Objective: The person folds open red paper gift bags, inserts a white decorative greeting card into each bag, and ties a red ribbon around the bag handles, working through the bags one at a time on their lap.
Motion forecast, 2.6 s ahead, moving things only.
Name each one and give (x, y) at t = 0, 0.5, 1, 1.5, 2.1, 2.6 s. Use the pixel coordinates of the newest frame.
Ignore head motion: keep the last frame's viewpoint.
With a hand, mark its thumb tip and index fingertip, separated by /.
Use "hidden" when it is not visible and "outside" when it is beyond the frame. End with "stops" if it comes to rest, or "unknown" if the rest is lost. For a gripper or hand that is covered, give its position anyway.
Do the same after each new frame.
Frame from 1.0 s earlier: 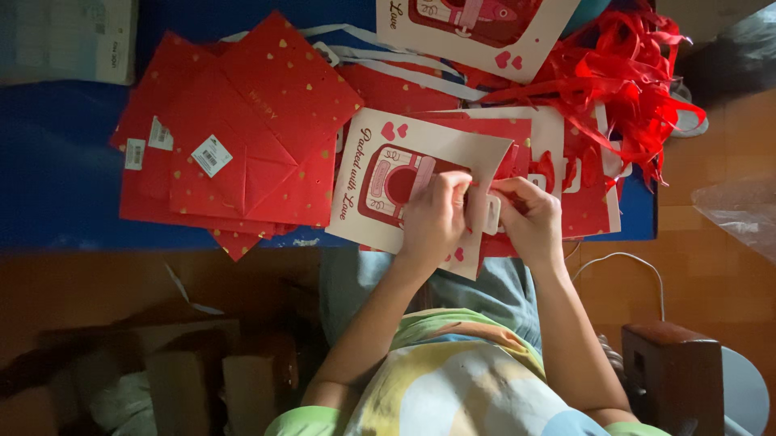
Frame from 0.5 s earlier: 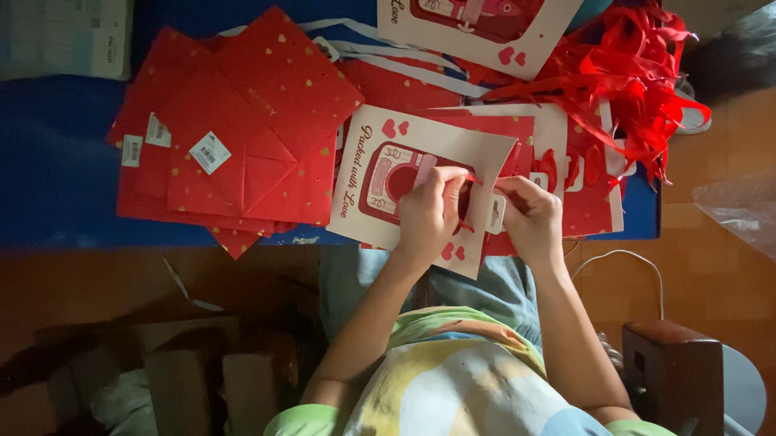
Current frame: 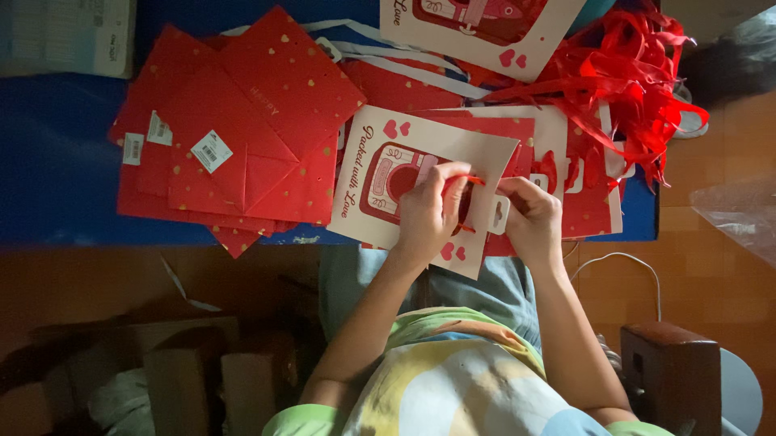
red ribbon handle: (467, 197) (469, 185) (474, 185) (462, 185) (458, 177) (456, 174)
left hand: (468, 178)/(467, 162) (476, 189)/(470, 161) (477, 192)/(478, 170) (454, 186)/(454, 159) (473, 198)/(485, 180) (476, 193)/(479, 182)

